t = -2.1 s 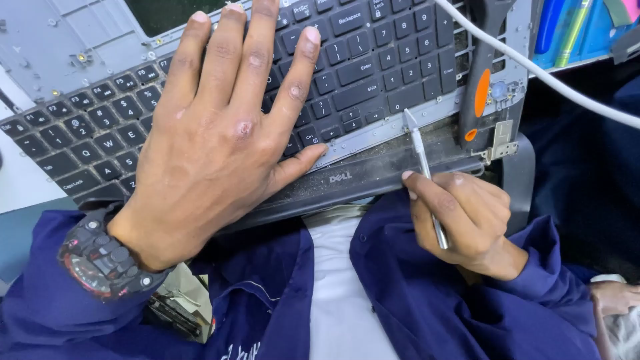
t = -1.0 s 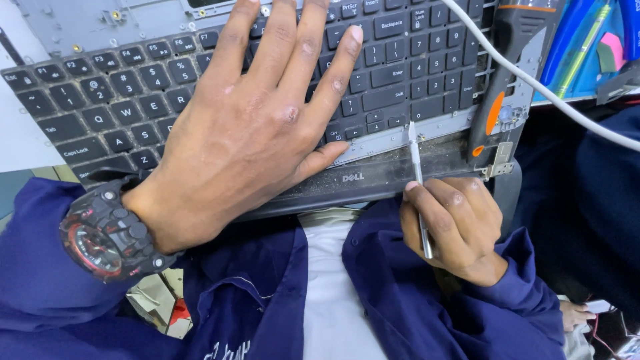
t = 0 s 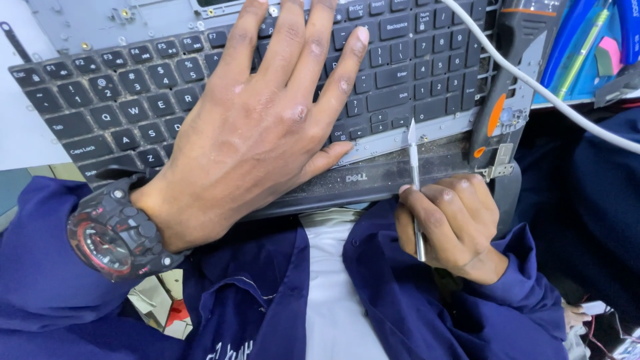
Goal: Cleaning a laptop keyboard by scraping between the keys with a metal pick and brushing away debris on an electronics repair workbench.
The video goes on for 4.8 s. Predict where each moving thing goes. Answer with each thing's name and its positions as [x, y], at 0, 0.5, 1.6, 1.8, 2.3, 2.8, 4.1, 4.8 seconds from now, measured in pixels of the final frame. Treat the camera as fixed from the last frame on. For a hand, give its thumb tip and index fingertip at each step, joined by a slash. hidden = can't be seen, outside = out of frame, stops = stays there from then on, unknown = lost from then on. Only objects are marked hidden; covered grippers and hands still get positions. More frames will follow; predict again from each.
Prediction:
silver metal craft knife: [416, 188] [418, 185] [421, 183] [423, 183] [479, 200] [451, 180] [468, 185] [496, 163]
black laptop keyboard: [260, 86] [263, 85] [265, 86] [268, 87] [264, 89] [271, 88] [270, 93] [316, 59]
left hand: [354, 142]/[362, 23] [354, 145]/[364, 26] [352, 141]/[364, 28] [352, 143]/[367, 28] [356, 144]/[364, 27] [354, 142]/[366, 25] [356, 144]/[370, 25] [364, 127]/[374, 11]
right hand: [411, 193]/[404, 192] [413, 185]/[407, 187] [421, 182]/[409, 185] [419, 182]/[411, 186] [468, 187]/[470, 192] [446, 177]/[442, 178] [466, 178]/[455, 185] [494, 155]/[488, 163]

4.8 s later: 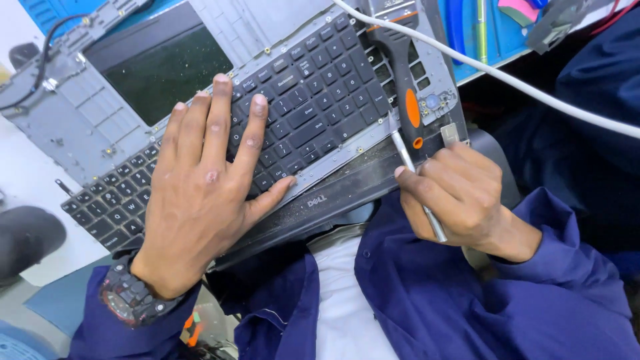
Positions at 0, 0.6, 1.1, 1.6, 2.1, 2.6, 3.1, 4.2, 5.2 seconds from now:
silver metal craft knife: [412, 175] [415, 165] [427, 161] [476, 153] [471, 133] [474, 133] [473, 131] [477, 131] [449, 112]
black laptop keyboard: [232, 143] [234, 140] [232, 138] [241, 161] [244, 160] [246, 158] [247, 156] [246, 153] [223, 175]
left hand: [295, 176]/[261, 100] [289, 178]/[253, 98] [290, 174]/[249, 99] [288, 206]/[259, 125] [287, 202]/[260, 121] [287, 199]/[262, 121] [286, 198]/[266, 120] [286, 197]/[266, 120] [287, 201]/[255, 123]
right hand: [407, 169]/[406, 177] [409, 156]/[406, 167] [422, 150]/[416, 160] [452, 154]/[446, 140] [455, 131]/[436, 123] [452, 130]/[437, 131] [453, 131]/[436, 128] [459, 130]/[442, 129] [433, 104]/[421, 98]

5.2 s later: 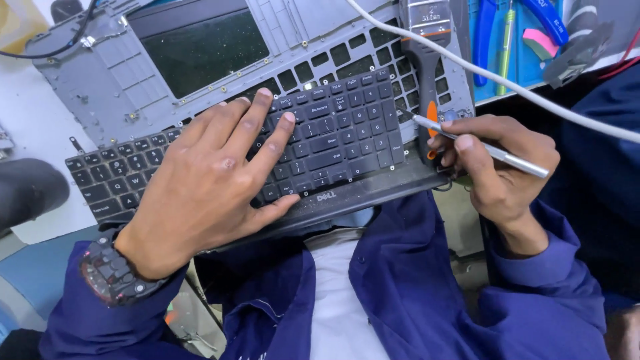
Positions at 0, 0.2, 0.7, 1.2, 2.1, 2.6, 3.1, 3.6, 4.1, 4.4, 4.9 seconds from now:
silver metal craft knife: [474, 144] [468, 147] [446, 161] [440, 162] [439, 165] [436, 163] [434, 159] [437, 161] [440, 165] [437, 166] [420, 147]
black laptop keyboard: [245, 160] [244, 159] [243, 158] [243, 158] [242, 158] [239, 158] [238, 159] [239, 157] [237, 157] [235, 158] [221, 167]
right hand: [462, 133]/[449, 126] [457, 137]/[448, 130] [435, 153]/[431, 148] [426, 154]/[422, 151] [428, 156]/[423, 154] [425, 156]/[418, 155] [422, 155]/[416, 153] [428, 155]/[420, 153] [428, 159]/[424, 157] [425, 159]/[420, 158] [411, 156]/[418, 141]

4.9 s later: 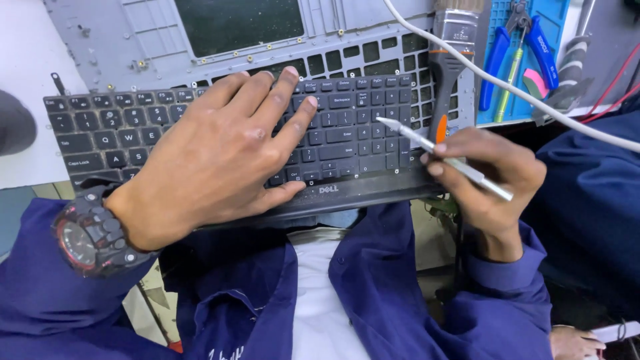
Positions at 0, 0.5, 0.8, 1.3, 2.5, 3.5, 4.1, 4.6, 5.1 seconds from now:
silver metal craft knife: [440, 155] [451, 119] [451, 123] [449, 129] [451, 148] [420, 166] [404, 165] stops
black laptop keyboard: [237, 140] [228, 139] [226, 137] [225, 136] [255, 131] [244, 137] [251, 136] [253, 133] [256, 133]
right hand: [430, 162]/[439, 149] [451, 107]/[435, 112] [447, 111]/[433, 117] [445, 121]/[436, 125] [438, 146]/[430, 136] [396, 156]/[411, 157] [389, 154]/[403, 169] [383, 156]/[401, 168] [386, 153]/[400, 162]

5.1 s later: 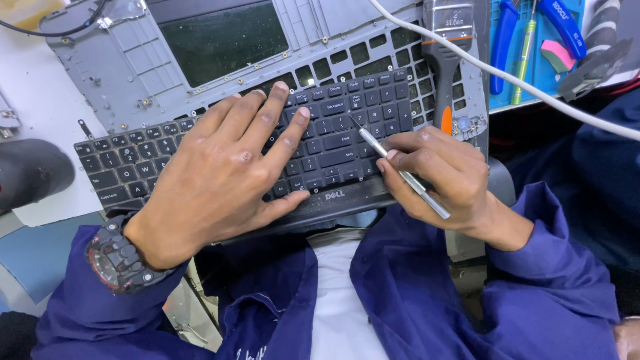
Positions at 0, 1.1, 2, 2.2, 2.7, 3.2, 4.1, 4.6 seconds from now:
silver metal craft knife: [399, 167] [429, 139] [423, 124] [425, 123] [419, 118] [463, 109] [418, 123] [411, 120]
black laptop keyboard: [252, 153] [242, 158] [233, 158] [232, 157] stops
left hand: [310, 195]/[303, 111] [303, 196]/[292, 110] [302, 195]/[287, 108] stops
right hand: [381, 157]/[397, 166] [399, 145]/[414, 131] [402, 121]/[403, 117] [403, 122]/[405, 117] [398, 121]/[400, 113] [445, 123]/[451, 118] [441, 116]/[421, 114] [428, 110]/[408, 111]

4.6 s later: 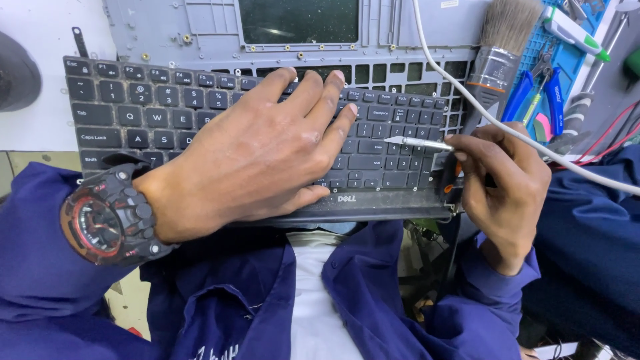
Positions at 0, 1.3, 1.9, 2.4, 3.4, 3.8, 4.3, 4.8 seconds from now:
silver metal craft knife: [450, 148] [462, 198] [438, 223] [439, 209] [432, 209] [425, 212] [428, 210] [432, 190]
black laptop keyboard: [266, 131] [261, 135] [257, 135] [258, 130] [258, 131] [258, 130] [257, 129] [278, 139]
left hand: [327, 194]/[348, 104] [325, 195]/[343, 100] [320, 196]/[329, 106] [322, 192]/[337, 99] [323, 194]/[338, 101] [323, 196]/[340, 100] [322, 193]/[333, 101] [330, 196]/[350, 102]
right hand: [468, 144]/[451, 140] [478, 203]/[470, 195] [454, 230]/[443, 223] [464, 215]/[442, 206] [466, 229]/[434, 206] [456, 216]/[428, 209] [463, 225]/[433, 208] [479, 192]/[437, 184]

